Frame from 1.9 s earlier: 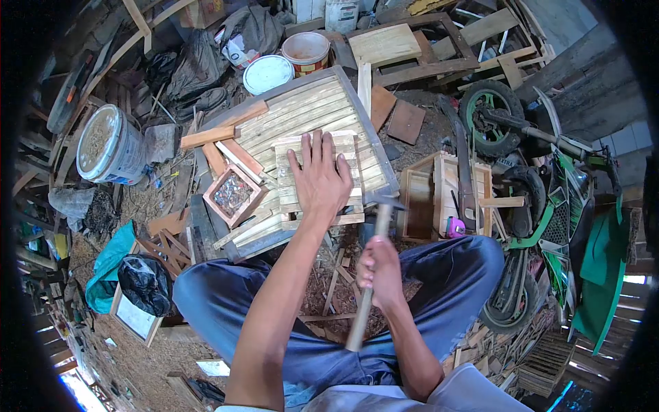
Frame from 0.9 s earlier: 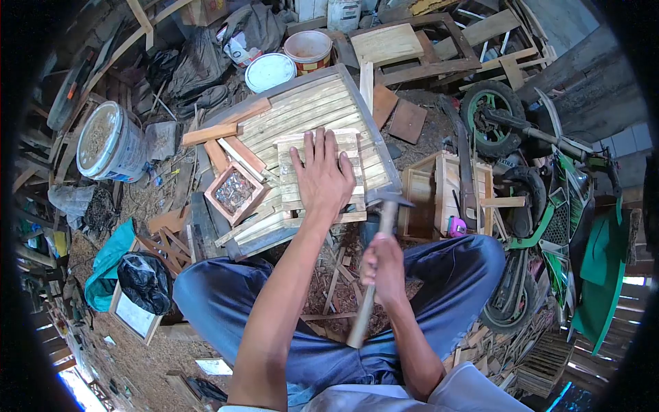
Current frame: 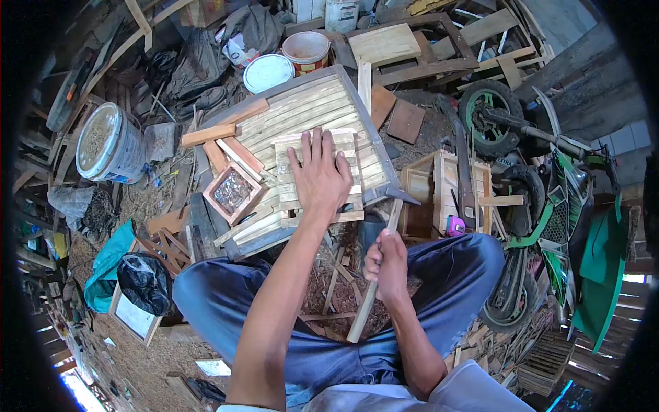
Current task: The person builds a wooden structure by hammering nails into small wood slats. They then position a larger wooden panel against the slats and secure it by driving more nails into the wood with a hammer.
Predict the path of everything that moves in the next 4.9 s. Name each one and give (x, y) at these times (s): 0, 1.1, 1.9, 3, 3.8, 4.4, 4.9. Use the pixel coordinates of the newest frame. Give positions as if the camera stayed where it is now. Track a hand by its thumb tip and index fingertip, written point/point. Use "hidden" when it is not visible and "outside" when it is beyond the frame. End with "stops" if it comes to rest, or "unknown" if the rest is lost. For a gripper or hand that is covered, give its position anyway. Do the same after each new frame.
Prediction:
wooden-handled hammer: (386, 242) (380, 240) (391, 221) (392, 217) (391, 216) (396, 217) (389, 215)
right hand: (385, 229)/(379, 242) (375, 230)/(372, 243) (383, 229)/(390, 231) (384, 228)/(395, 224) stops

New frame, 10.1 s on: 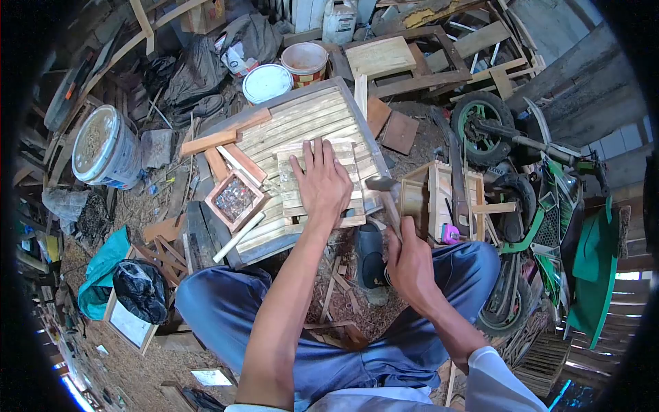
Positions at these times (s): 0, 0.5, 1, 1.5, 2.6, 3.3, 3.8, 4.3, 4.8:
wooden-handled hammer: (395, 221) (383, 229) (374, 198) (384, 192) (405, 205) (411, 203) (419, 204) (418, 210) (406, 212)
small slatted wooden panel: (320, 184) (320, 184) (322, 182) (328, 180) (343, 176) (344, 175) (351, 176) (348, 178) (341, 178)
left hand: (335, 162)/(323, 141) (335, 165)/(323, 142) (283, 204)/(277, 192) (299, 217)/(293, 213) (328, 223)/(320, 214) (341, 235)/(323, 218) (380, 220)/(381, 187) (384, 212)/(381, 178) (380, 215)/(372, 172)
right hand: (387, 236)/(395, 229) (380, 236)/(387, 235) (361, 213)/(369, 201) (376, 203)/(377, 194) (388, 198)/(393, 182) (404, 196)/(404, 185) (414, 195)/(412, 192) (412, 207)/(410, 200) (402, 216)/(409, 213)

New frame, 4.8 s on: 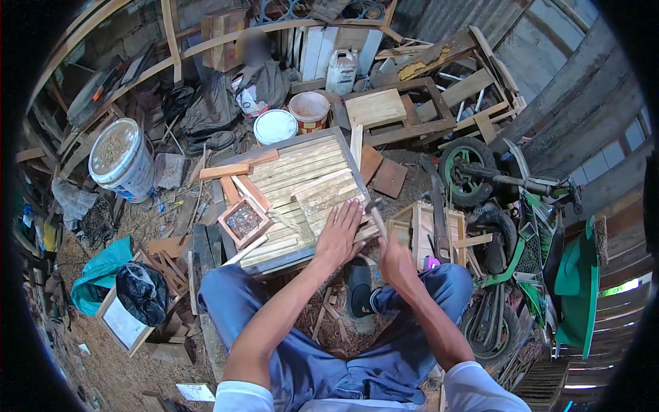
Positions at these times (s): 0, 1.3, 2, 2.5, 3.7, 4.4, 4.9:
wooden-handled hammer: (385, 237) (386, 237) (393, 241) (359, 232) (321, 221) (323, 221) (317, 220)
left hand: (365, 242)/(359, 205) (363, 240)/(359, 204) (329, 245)/(334, 223) (321, 242)/(327, 221) (240, 224)/(235, 219) (239, 221)/(240, 213) (242, 216)/(240, 210)
right hand: (382, 240)/(388, 238) (384, 239)/(390, 237) (386, 229)/(390, 229) (349, 232)/(355, 223) (318, 231)/(321, 222) (321, 230)/(325, 221) (315, 231)/(320, 222)

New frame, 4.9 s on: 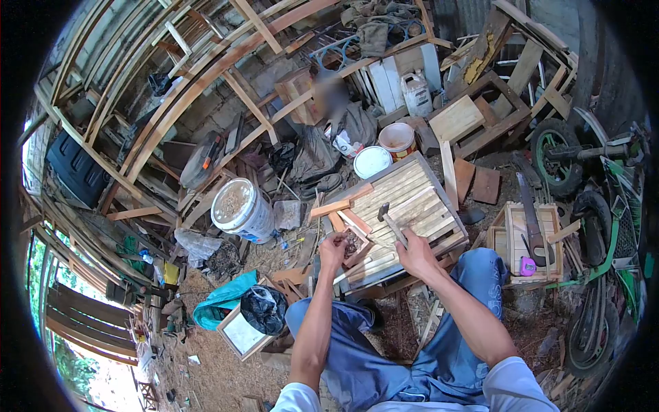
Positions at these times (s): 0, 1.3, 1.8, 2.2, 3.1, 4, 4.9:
wooden-handled hammer: (399, 235) (391, 241) (391, 243) (392, 255) (392, 286) (388, 284) (400, 261)
small metal nail: (345, 239) (373, 255) (377, 257) (372, 268) (373, 274) (372, 273) (382, 272)
left hand: (345, 241)/(344, 236) (368, 258)/(371, 252) (376, 260)/(377, 257) (372, 271)/(369, 268) (373, 276)/(372, 274) (373, 277)/(371, 274) (378, 276)/(375, 274)
right hand: (397, 243)/(403, 236) (379, 254)/(386, 243) (379, 254)/(386, 244) (384, 261)/(389, 251) (389, 290)/(394, 282) (388, 290)/(392, 284) (388, 269)/(390, 266)

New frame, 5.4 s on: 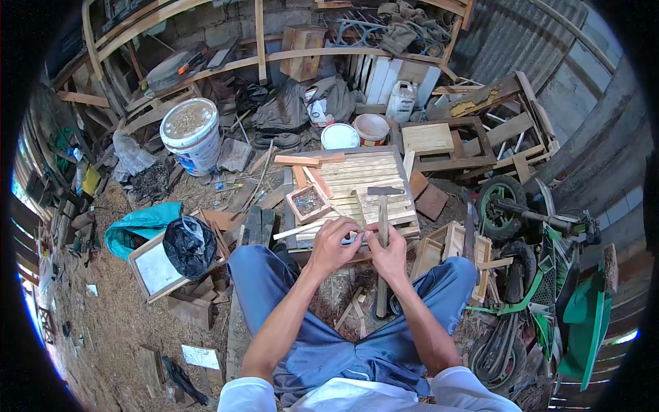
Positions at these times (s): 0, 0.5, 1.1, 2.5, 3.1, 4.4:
wooden-handled hammer: (383, 229) (394, 234) (394, 235) (388, 256) stops
small metal nail: (362, 233) (372, 233) (375, 235) (367, 226) (375, 226) (360, 220)
left hand: (361, 237)/(358, 232) (369, 234)/(366, 229) (373, 238)/(372, 233) (365, 224)/(366, 222) (370, 225)/(371, 223) (359, 217)/(358, 213)
right hand: (368, 234)/(370, 229) (379, 237)/(380, 231) (381, 235)/(381, 234) (384, 252)/(388, 252) stops

